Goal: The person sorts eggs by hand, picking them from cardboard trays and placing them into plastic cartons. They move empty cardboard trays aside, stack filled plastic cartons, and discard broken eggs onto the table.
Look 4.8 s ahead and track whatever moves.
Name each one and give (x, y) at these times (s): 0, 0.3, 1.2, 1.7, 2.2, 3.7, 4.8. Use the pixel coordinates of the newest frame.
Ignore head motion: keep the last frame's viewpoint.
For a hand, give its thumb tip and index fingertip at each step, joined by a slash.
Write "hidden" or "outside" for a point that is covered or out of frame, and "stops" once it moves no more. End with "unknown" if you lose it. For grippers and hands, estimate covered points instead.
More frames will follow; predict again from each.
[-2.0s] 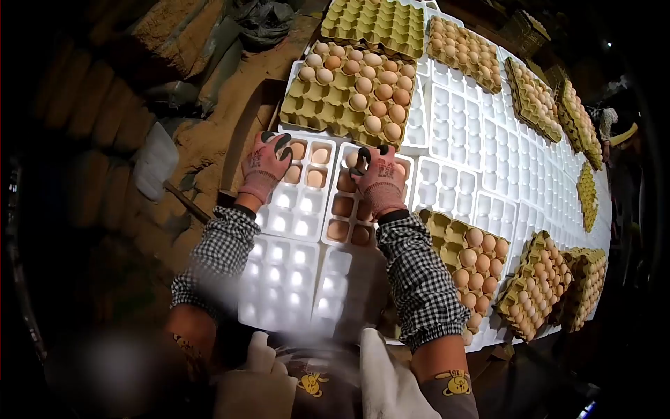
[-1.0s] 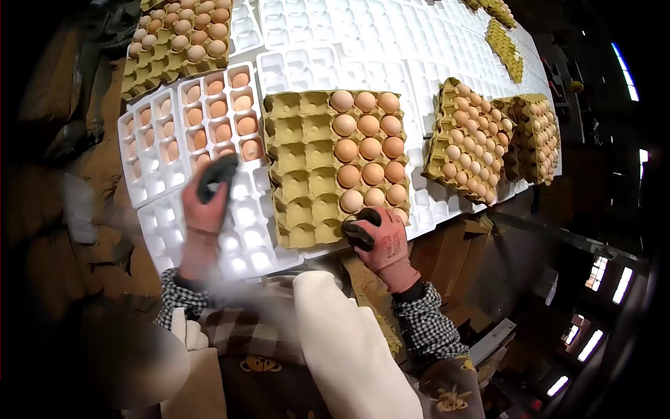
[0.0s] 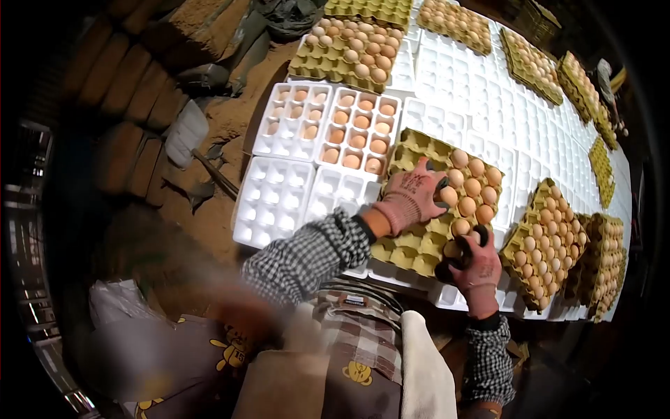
handful of brown eggs: (461, 244) (351, 211) (298, 186) (298, 182) (298, 182) (298, 182) hidden
handful of brown eggs: (438, 191) (276, 146) (287, 147) (287, 147) (287, 147) (287, 147) hidden
handful of brown eggs: hidden hidden (450, 160) (460, 164) (460, 154) (255, 186) hidden
handful of brown eggs: hidden hidden (454, 206) (489, 226) (524, 204) (266, 199) hidden
left hand: (442, 211)/(440, 180) (278, 155)/(270, 136) (276, 210)/(273, 183) (436, 189)/(451, 169) (463, 160)/(469, 137) (254, 204)/(242, 180) (324, 204)/(325, 185)
right hand: (450, 268)/(462, 239) (332, 216)/(347, 189) (286, 211)/(300, 180) (487, 229)/(486, 216) (514, 204)/(516, 191) (270, 225)/(270, 198) (455, 276)/(479, 267)

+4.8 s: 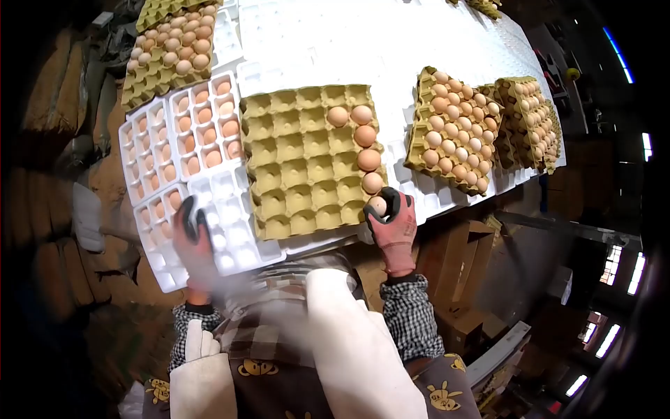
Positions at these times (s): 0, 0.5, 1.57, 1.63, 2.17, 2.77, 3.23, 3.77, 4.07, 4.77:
yellow cardboard egg tray: (312, 160) (312, 160) (312, 160) (312, 160) (312, 160) (312, 160) (313, 149) (383, 15) (402, 33) (402, 33)
handful of brown eggs: (377, 204) (387, 182) (377, 132) (373, 135) (267, 219) (198, 199) (214, 188) stops
handful of brown eggs: (365, 141) (319, 126) (322, 171) (288, 205) (167, 280) (163, 263) (170, 261) hidden hidden hidden
handful of brown eggs: hidden hidden hidden hidden hidden hidden hidden (263, 190) (264, 205) (245, 166)
left hand: (203, 220)/(192, 202) (335, 131)/(327, 107) (314, 170)/(316, 159) (292, 216)/(287, 197) (170, 277)/(159, 264) (181, 269)/(158, 251) (202, 278)/(190, 261) (261, 227)/(249, 207) (266, 234)/(259, 210) (252, 190)/(252, 161)
right hand: (367, 212)/(388, 190) (392, 181)/(395, 166) (397, 139)/(391, 118) (379, 139)/(375, 117) (268, 233)/(261, 202) (196, 208)/(190, 185) (237, 231)/(220, 187) (389, 74)/(372, 45) (338, 147)/(331, 110) (290, 194)/(289, 172)

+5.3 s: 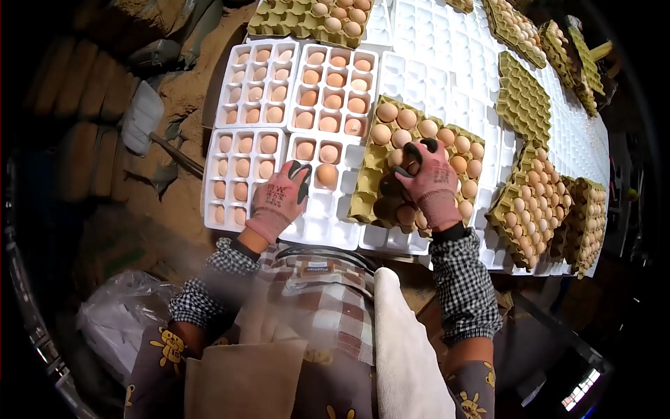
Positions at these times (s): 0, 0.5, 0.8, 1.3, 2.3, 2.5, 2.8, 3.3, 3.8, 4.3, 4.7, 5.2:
yellow cardboard egg tray: (419, 166) (419, 166) (419, 166) (419, 166) (256, 140) stops
handful of brown eggs: (406, 157) (317, 212) (317, 222) (310, 212) hidden hidden hidden hidden hidden hidden hidden hidden
handful of brown eggs: hidden hidden hidden hidden (306, 170) (299, 171) (322, 181) (307, 129) (351, 188) (350, 185) (401, 237) (372, 233)
handful of brown eggs: hidden hidden hidden hidden (263, 184) (263, 184) (220, 180) (270, 163) (260, 149) (326, 214) (335, 217) (334, 219)
left hand: (307, 197)/(305, 170) (290, 215)/(290, 187) (290, 213)/(295, 198) (268, 197)/(271, 178) (194, 160)/(191, 148) (207, 182)/(197, 158) (222, 191)/(221, 167) (274, 184)/(270, 165) (272, 174)/(274, 147) (326, 239)/(330, 211) (345, 238)/(347, 209) (329, 239)/(341, 215)
right hand: (396, 178)/(406, 153) (322, 237)/(311, 219) (317, 239)/(312, 210) (293, 249)/(291, 213) (317, 153)/(325, 134) (303, 188)/(305, 156) (314, 173)/(316, 161) (311, 146)/(309, 121) (376, 171)/(345, 164) (346, 196)/(351, 166) (411, 230)/(412, 220) (390, 248)/(399, 227)

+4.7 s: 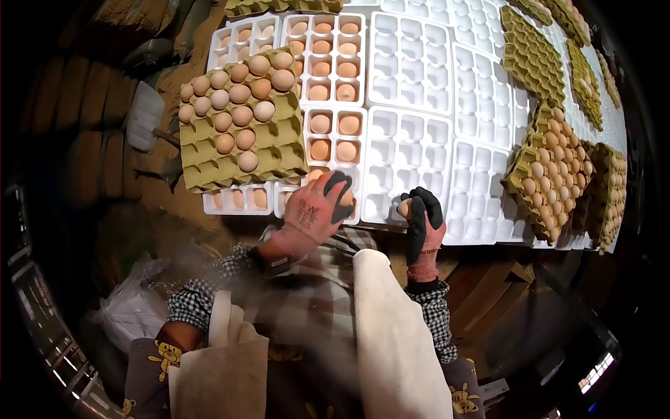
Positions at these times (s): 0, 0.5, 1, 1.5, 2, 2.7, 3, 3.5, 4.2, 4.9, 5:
handful of brown eggs: (406, 208) (377, 205) hidden hidden hidden hidden hidden hidden hidden hidden hidden
handful of brown eggs: hidden (233, 152) (180, 168) (198, 122) (201, 145) (398, 185) (388, 192) hidden hidden hidden hidden
handful of brown eggs: hidden (250, 125) (249, 119) (268, 102) (296, 86) (442, 194) (431, 197) hidden hidden hidden hidden
handful of brown eggs: hidden hidden hidden hidden hidden hidden (247, 99) (214, 100) (217, 84) (203, 58) (209, 72)
handful of brown eggs: hidden hidden hidden hidden hidden hidden (267, 70) (267, 70) (262, 64) (319, 67) (332, 102)
left hand: (343, 213)/(343, 180) (324, 214)/(334, 188) (204, 171)/(194, 147) (210, 143)/(212, 116) (197, 145)/(212, 136) (396, 193)/(399, 173) (400, 178)/(404, 143) (236, 113)/(225, 93) (231, 107)/(229, 81) (206, 51)/(221, 50) (194, 69)/(225, 64)
right hand: (415, 200)/(417, 189) (397, 221)/(405, 197) (242, 158)/(230, 128) (274, 113)/(270, 88) (290, 95)/(289, 78) (429, 206)/(451, 189) (428, 209)/(450, 187) (378, 152)/(394, 123) (261, 72)/(254, 56) (340, 41)/(304, 41) (358, 86)/(321, 74)

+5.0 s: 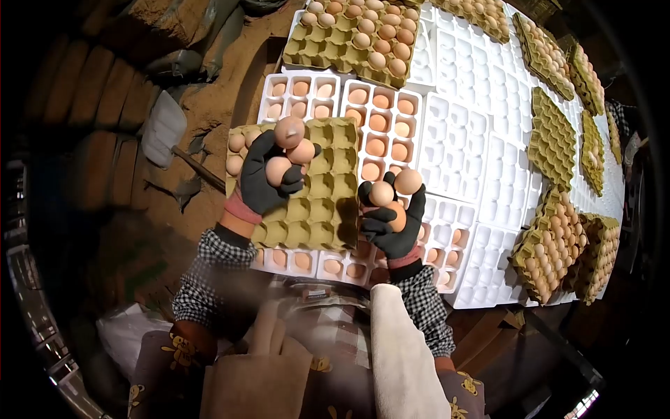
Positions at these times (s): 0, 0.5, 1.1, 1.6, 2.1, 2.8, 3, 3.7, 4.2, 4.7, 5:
yellow cardboard egg tray: (298, 186) (298, 186) (298, 186) (298, 186) (298, 186) (298, 186) (298, 186) (298, 186) (298, 186) (303, 148) (448, 96)
handful of brown eggs: (289, 150) (429, 234) (431, 192) hidden hidden hidden hidden hidden hidden hidden hidden
handful of brown eggs: (394, 196) (453, 254) (478, 204) hidden hidden hidden hidden hidden hidden hidden hidden
handful of brown eggs: hidden (277, 169) (277, 169) (253, 163) (220, 164) (210, 146) (240, 161) (449, 158) (438, 150) (438, 150) hidden
handful of brown eggs: hidden (256, 139) (256, 139) (256, 139) (279, 138) (268, 123) (318, 160) (478, 181) (473, 158) (473, 158) hidden
left hand: (264, 134)/(297, 135) (418, 240)/(420, 213) (426, 190)/(435, 164) (242, 176)/(247, 153) (230, 172)/(222, 149) (195, 140)/(214, 135) (219, 149)/(246, 140) (451, 171)/(452, 148) (425, 169)/(415, 130) (342, 203)/(337, 170) (438, 196)/(463, 167)
right hand: (420, 186)/(393, 173) (446, 262)/(466, 244) (475, 199)/(487, 183) (363, 185)/(374, 150) (276, 144)/(278, 125) (267, 114)/(262, 116) (342, 147)/(308, 142) (473, 181)/(482, 157) (464, 147)/(472, 126) outside outside/(514, 411)

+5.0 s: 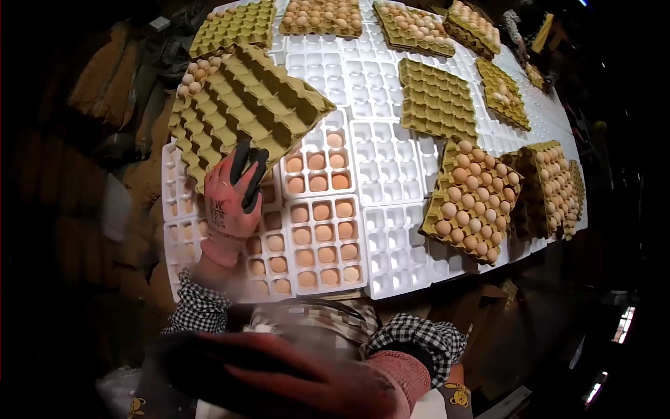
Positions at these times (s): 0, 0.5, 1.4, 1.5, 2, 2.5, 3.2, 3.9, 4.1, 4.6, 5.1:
yellow cardboard egg tray: (246, 113) (460, 82) (186, 174) (188, 230) stops
yellow cardboard egg tray: (472, 199) (472, 199) (472, 199) (472, 199) (472, 199) (465, 201) (454, 192) stops
handful of brown eggs: hidden hidden hidden hidden hidden (438, 227) (428, 231) (429, 197) (430, 196) (307, 140) (291, 134)
handful of brown eggs: hidden hidden hidden hidden hidden (459, 250) (444, 238) (474, 208) (451, 198) (436, 178) (310, 114)
left hand: (254, 194)/(256, 162) (441, 128)/(453, 116) (255, 216)/(232, 194) (245, 234)/(219, 218) (255, 232)/(226, 219) (433, 179)/(432, 181) (435, 252)/(447, 230) (440, 214)/(443, 197) (446, 218)/(443, 195) (318, 134)/(310, 118) (304, 133)/(292, 115)
right hand: (259, 414)/(197, 345) (462, 258)/(451, 231) (433, 201)/(416, 178) (375, 197)/(361, 171) (291, 149)/(292, 130) (501, 216)/(501, 212) (467, 255)/(465, 228) (491, 207)/(482, 197) (463, 210)/(461, 197) (434, 175)/(431, 152) (306, 107)/(296, 92)

